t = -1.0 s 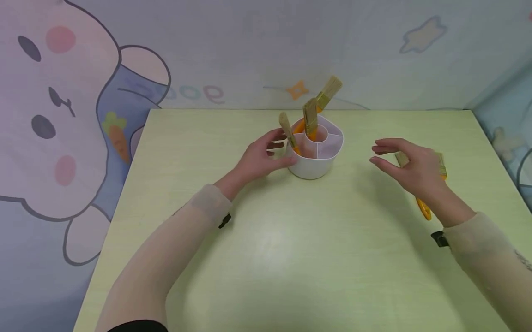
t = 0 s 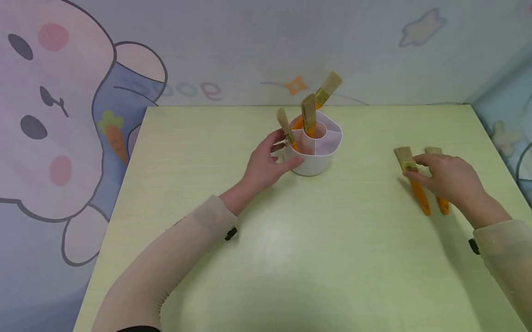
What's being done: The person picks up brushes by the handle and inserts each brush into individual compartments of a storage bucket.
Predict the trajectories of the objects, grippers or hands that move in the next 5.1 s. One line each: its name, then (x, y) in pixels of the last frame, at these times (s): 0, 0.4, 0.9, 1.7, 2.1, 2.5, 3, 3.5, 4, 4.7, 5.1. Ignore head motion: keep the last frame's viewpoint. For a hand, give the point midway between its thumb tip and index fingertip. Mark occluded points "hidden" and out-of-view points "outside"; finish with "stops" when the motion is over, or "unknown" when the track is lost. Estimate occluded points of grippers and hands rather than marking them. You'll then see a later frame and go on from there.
orange-handled paintbrush: (413, 179) (413, 178) (412, 178) (412, 177) (412, 174) (408, 170) (396, 149) (382, 122) (372, 111) (357, 115) (345, 127)
right hand: (399, 168) (400, 174) (401, 174) (400, 175) (401, 175) (397, 171) (389, 147) (377, 122) (366, 112) (351, 117) (342, 127)

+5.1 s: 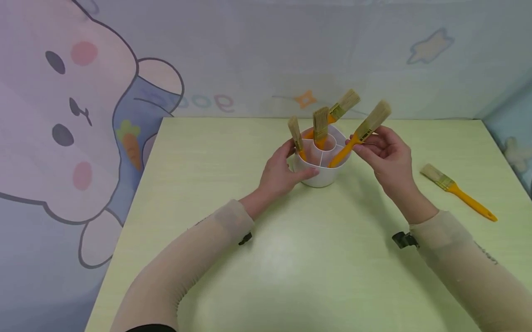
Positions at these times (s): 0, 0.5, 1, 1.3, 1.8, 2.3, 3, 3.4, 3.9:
orange-handled paintbrush: (356, 139) (349, 148) (346, 153) (343, 156) (323, 159) stops
right hand: (351, 139) (345, 148) (341, 154) (340, 157) (342, 158) (348, 157) (366, 159) (372, 160) (391, 160)

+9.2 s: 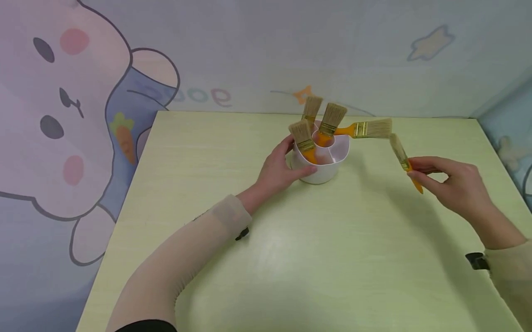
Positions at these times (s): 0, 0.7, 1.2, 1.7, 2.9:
orange-handled paintbrush: (408, 167) (375, 141) (353, 130) (338, 139) (332, 150)
right hand: (400, 170) (368, 147) (347, 134) (334, 143) (332, 156)

